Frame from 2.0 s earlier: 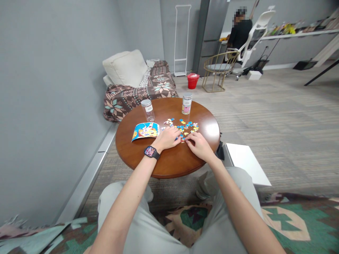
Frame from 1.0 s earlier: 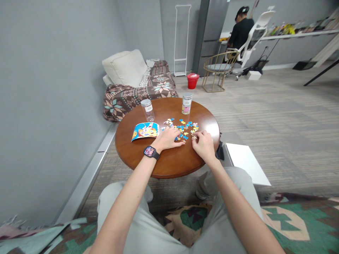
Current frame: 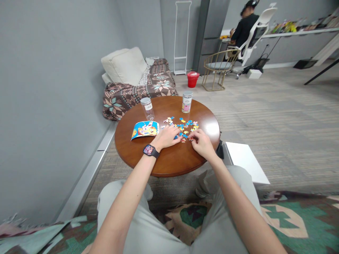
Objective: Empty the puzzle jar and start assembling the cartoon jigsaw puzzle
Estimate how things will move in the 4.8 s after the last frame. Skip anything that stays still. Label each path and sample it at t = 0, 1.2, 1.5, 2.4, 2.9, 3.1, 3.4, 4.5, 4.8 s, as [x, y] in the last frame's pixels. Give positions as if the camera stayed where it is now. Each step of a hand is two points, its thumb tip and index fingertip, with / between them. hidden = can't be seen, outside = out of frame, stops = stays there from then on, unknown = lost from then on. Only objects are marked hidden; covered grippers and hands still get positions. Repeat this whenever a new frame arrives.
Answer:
left hand: [181, 137]/[177, 137] [181, 137]/[179, 135] [182, 139]/[185, 139] [186, 128]/[183, 126] [182, 131]/[183, 131] [184, 135]/[183, 135] [186, 134]/[182, 134] [183, 132]/[182, 134] [184, 135]/[183, 136]
right hand: [195, 140]/[188, 139] [195, 137]/[190, 134] [193, 136]/[189, 133] [190, 136]/[187, 131] [188, 136]/[188, 134] [192, 140]/[186, 135] [191, 139]/[187, 135] stops

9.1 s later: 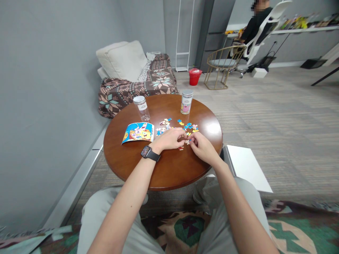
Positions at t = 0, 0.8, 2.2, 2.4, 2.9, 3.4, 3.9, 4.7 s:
orange patterned jigsaw piece: [181, 148] [181, 148] [181, 148] [181, 148] [181, 148] [181, 148] [177, 155] hidden
left hand: [183, 141]/[185, 141] [181, 141]/[185, 142] [184, 142]/[185, 141] [183, 141]/[183, 143] [180, 138]/[186, 139] [178, 139]/[186, 138] [183, 152]/[180, 147] [184, 149]/[183, 145]

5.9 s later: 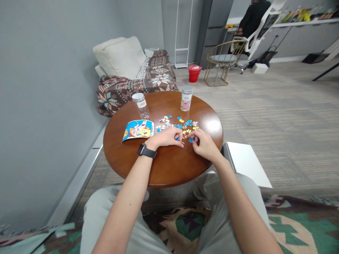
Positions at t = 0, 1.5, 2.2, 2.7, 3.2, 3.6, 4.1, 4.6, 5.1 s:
left hand: [184, 147]/[179, 143] [179, 140]/[181, 142] [184, 141]/[184, 143] [185, 137]/[186, 139] [187, 136]/[186, 137] [176, 127]/[177, 128] [163, 123]/[166, 121] [169, 125]/[171, 125] [169, 125]/[171, 125]
right hand: [195, 143]/[188, 139] [191, 143]/[187, 140] [188, 142]/[188, 139] [190, 138]/[192, 135] [189, 139]/[191, 136] [191, 136]/[191, 136] stops

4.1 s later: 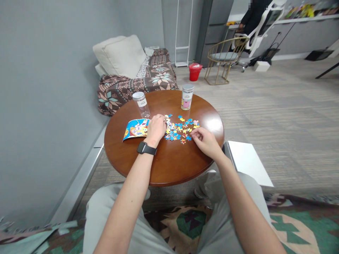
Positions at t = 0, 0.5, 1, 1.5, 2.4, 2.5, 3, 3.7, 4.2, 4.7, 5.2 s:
blue jigsaw piece: [189, 138] [189, 138] [189, 138] [189, 138] [189, 138] [189, 138] [189, 138] [187, 136] [197, 133] [194, 135] [194, 134]
pink and white jigsaw piece: hidden hidden hidden hidden [180, 124] [185, 126] [186, 130] [186, 132] [164, 118] hidden hidden
left hand: [164, 122]/[167, 120] [169, 124]/[172, 124] [170, 124]/[172, 124] [169, 124]/[171, 125] [181, 125]/[179, 125] [186, 127]/[183, 126] [189, 132]/[184, 128] [189, 137]/[185, 130] [163, 119]/[164, 118] [165, 124]/[169, 123] [165, 123]/[169, 122]
right hand: [194, 136]/[191, 136] [193, 136]/[191, 137] [194, 137]/[191, 137] [193, 137]/[191, 137] [193, 136]/[191, 137] [193, 136]/[190, 137] [190, 138]/[189, 135] [189, 137]/[190, 139] [200, 134]/[200, 136] [197, 135]/[197, 135] [198, 133]/[198, 135]

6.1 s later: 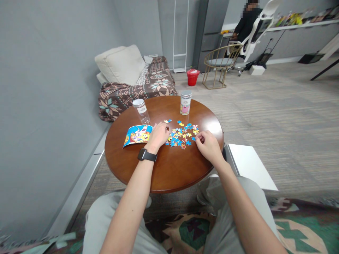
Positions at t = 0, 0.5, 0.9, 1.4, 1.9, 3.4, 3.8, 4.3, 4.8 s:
right hand: [197, 138]/[197, 141] [198, 138]/[196, 141] [197, 138]/[196, 141] [197, 138]/[196, 141] [197, 138]/[196, 141] [197, 138]/[196, 141] [197, 138]/[196, 141] [197, 138]/[196, 140] [196, 138]/[198, 131]

